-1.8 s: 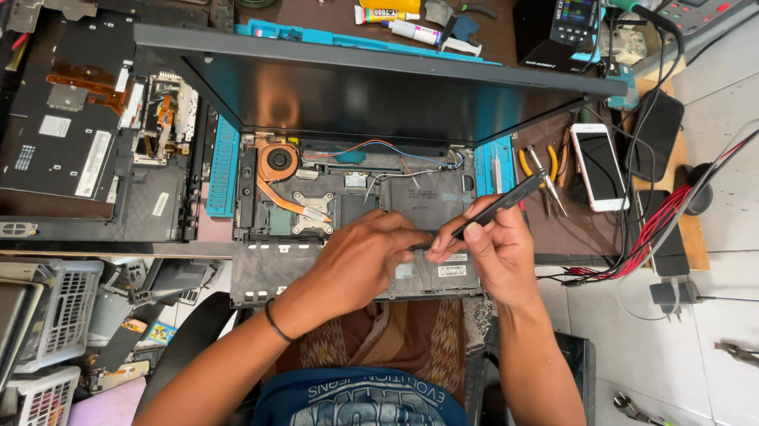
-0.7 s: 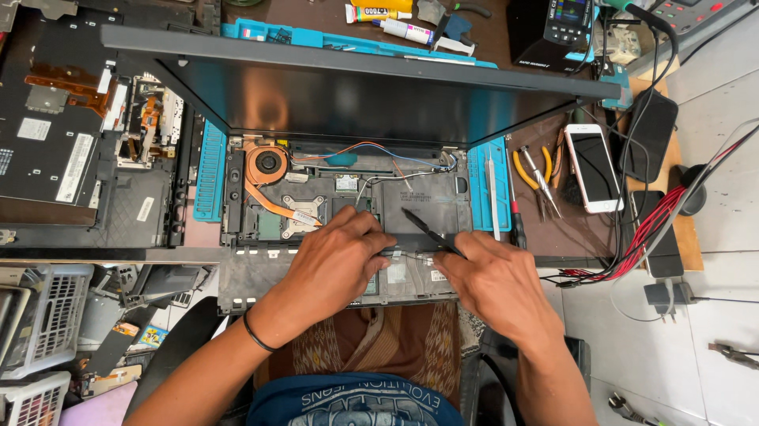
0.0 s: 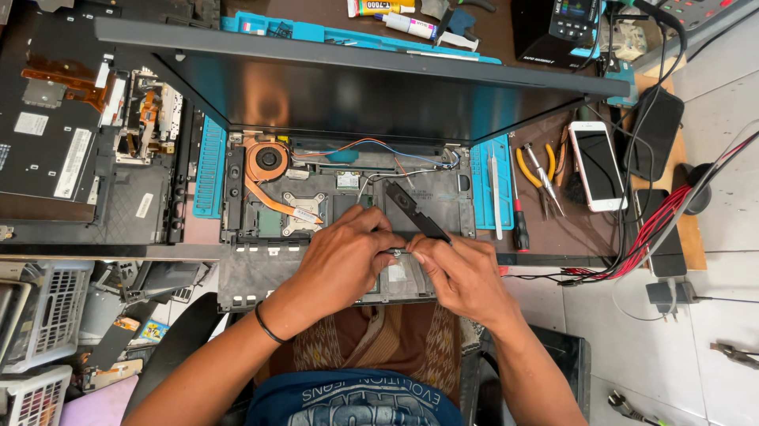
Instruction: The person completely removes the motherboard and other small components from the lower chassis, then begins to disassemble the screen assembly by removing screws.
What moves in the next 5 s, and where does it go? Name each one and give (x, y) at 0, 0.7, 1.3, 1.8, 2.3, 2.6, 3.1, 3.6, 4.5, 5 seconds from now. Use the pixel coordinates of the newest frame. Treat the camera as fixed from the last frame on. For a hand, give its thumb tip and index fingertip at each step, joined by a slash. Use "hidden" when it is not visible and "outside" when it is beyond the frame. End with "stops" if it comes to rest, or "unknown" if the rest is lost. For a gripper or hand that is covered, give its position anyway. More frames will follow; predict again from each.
flat black laptop speaker: (415, 213) (422, 218) (360, 215) (337, 229) (309, 222) (322, 218) (361, 221) (341, 220) stops
left hand: (394, 264)/(396, 258) (372, 257)/(377, 263) (322, 266)/(328, 270) (314, 268)/(318, 271) (216, 224)/(223, 217) (271, 272)/(283, 266) (303, 271)/(308, 265) (290, 307)/(289, 290) (293, 321)/(283, 291) (295, 323)/(283, 290)
right hand: (423, 258)/(416, 263) (423, 263)/(417, 267) (365, 268)/(353, 260) (338, 261)/(351, 273) (331, 261)/(335, 267) (327, 271)/(321, 259) (390, 273)/(380, 257) (330, 310)/(308, 313) (319, 313)/(328, 306) (343, 298)/(329, 299)

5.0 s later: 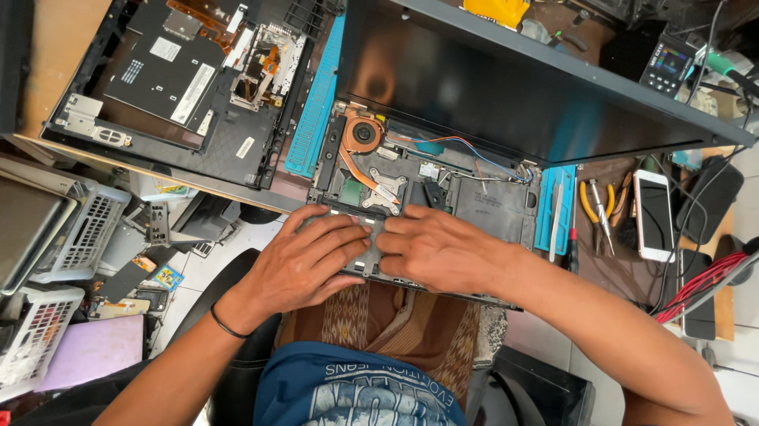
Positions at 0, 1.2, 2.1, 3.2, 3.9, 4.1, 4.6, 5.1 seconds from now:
left hand: (370, 285)/(369, 252) (369, 283)/(373, 251) (371, 282)/(373, 248) (371, 282)/(376, 249) (372, 281)/(377, 248) (372, 282)/(377, 249) (372, 296)/(374, 248) (287, 171)/(294, 151)
right hand: (409, 276)/(400, 273) (399, 277)/(406, 282) (403, 266)/(396, 263) (415, 262)/(399, 254) (405, 255)/(410, 256) (405, 248)/(405, 250) (428, 223)/(422, 216) (420, 225)/(405, 227)

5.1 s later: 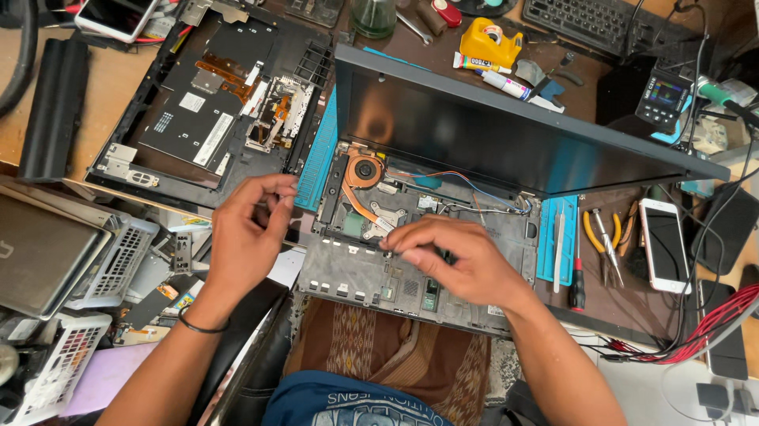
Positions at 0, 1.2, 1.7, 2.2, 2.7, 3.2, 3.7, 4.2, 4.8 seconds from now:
narrow black laptop speaker: (333, 188) (333, 188) (333, 188) (336, 164) (340, 164) (344, 177) (357, 164) (371, 217) (433, 278)
black laptop screen lid: (477, 128) (495, 93) (491, 75) (492, 82) stops
left hand: (290, 206)/(296, 189) (346, 95)/(317, 127) (340, 88)/(332, 99) (349, 173)/(339, 155) (344, 173)/(333, 158) (357, 212)/(362, 187) (354, 196)/(361, 171) (361, 240)/(380, 245) (414, 319)/(414, 288)
right hand: (407, 256)/(392, 258) (471, 268)/(475, 227) (476, 270)/(478, 230) (477, 271)/(474, 234) (475, 271)/(472, 233) (469, 272)/(467, 235) (467, 273)/(468, 236) (413, 313)/(415, 287) (455, 280)/(447, 265)

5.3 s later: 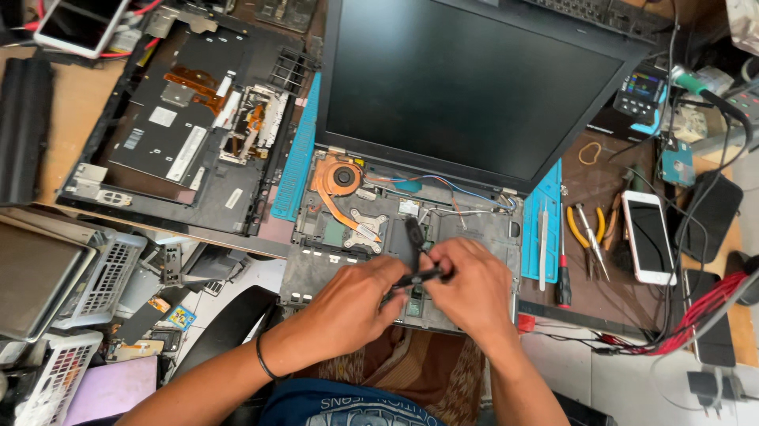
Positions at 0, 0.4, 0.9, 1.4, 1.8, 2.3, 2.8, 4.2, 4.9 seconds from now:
flat black laptop speaker: (417, 240) (406, 237) (104, 57) (150, 42) (207, 64) (215, 75) stops
narrow black laptop speaker: (420, 277) (381, 256) (58, 61) (153, 65) (190, 67) stops
left hand: (400, 302)/(404, 292) (400, 277)/(407, 265) (129, 84)/(125, 111) (148, 34)/(147, 32) (204, 75)/(184, 93) (196, 94)/(191, 78) (302, 225)/(308, 206) (327, 180)/(356, 173) (344, 184)/(354, 183)
right hand: (430, 268)/(433, 271) (412, 281)/(413, 273) (424, 334)/(405, 309) outside/(361, 410) (492, 343)/(473, 319) (544, 299)/(537, 283) (507, 301)/(503, 280) (511, 297)/(503, 277) (517, 296)/(505, 277)

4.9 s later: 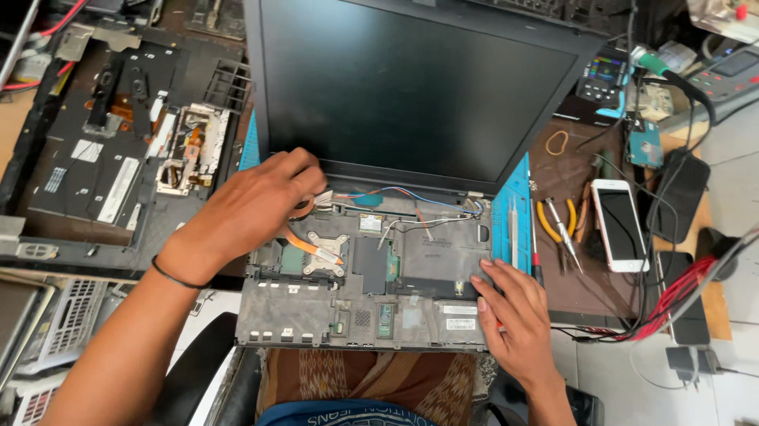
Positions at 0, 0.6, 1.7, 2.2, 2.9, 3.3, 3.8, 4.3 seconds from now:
black laptop screen lid: (409, 86) (409, 86) (402, 88) (393, 92) stops
red and black screwdriver: (536, 265) (536, 265) (536, 265) (536, 265) (536, 265) (536, 265) (552, 266) (679, 229)
thin blue antenna wire: (415, 195) (423, 197) (466, 260) (446, 251) stops
left hand: (292, 208)/(300, 208) (314, 195)/(315, 193) (254, 120)/(263, 105) (244, 65)/(280, 68) (242, 77)/(272, 72) (259, 133)/(258, 161) (252, 160)/(262, 146) (255, 134)/(261, 129)
right hand: (485, 308)/(472, 287) (474, 226)/(475, 216) (497, 269)/(472, 257) (527, 269)/(534, 271) (552, 269)/(563, 269) (571, 275)/(581, 272) (552, 284)/(567, 289) (695, 236)/(706, 239)

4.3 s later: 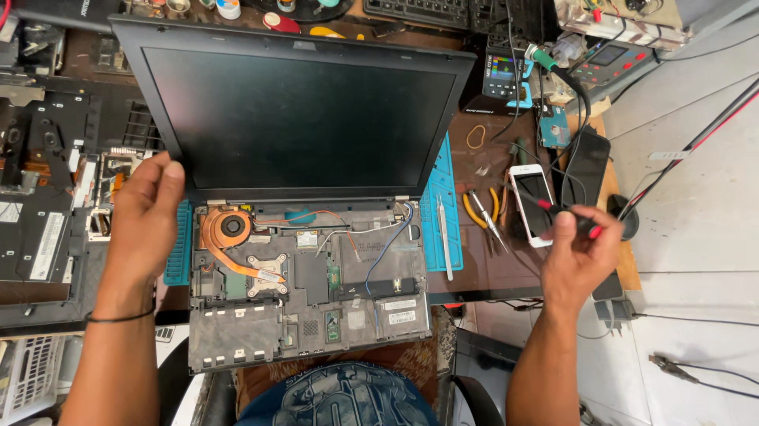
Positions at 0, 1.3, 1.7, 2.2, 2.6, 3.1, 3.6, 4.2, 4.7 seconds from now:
red and black screwdriver: (561, 214) (523, 198) (522, 166) (491, 171) (486, 164) (486, 171) (479, 164) (454, 186) (462, 180)
left hand: (175, 174)/(183, 165) (160, 156)/(198, 149) (163, 157)/(199, 151) (164, 161)/(200, 153) (159, 154)/(195, 143) (119, 76)/(160, 73) (128, 90)/(150, 109) (140, 103)/(164, 80) (135, 109)/(156, 88)
right hand: (571, 220)/(582, 220) (522, 194)/(539, 193) (509, 147)/(545, 155) (485, 175)/(491, 163) (488, 189)/(487, 159) (487, 175)/(501, 156) (492, 188)/(503, 152) (504, 178)/(505, 172) (495, 184)/(516, 151)

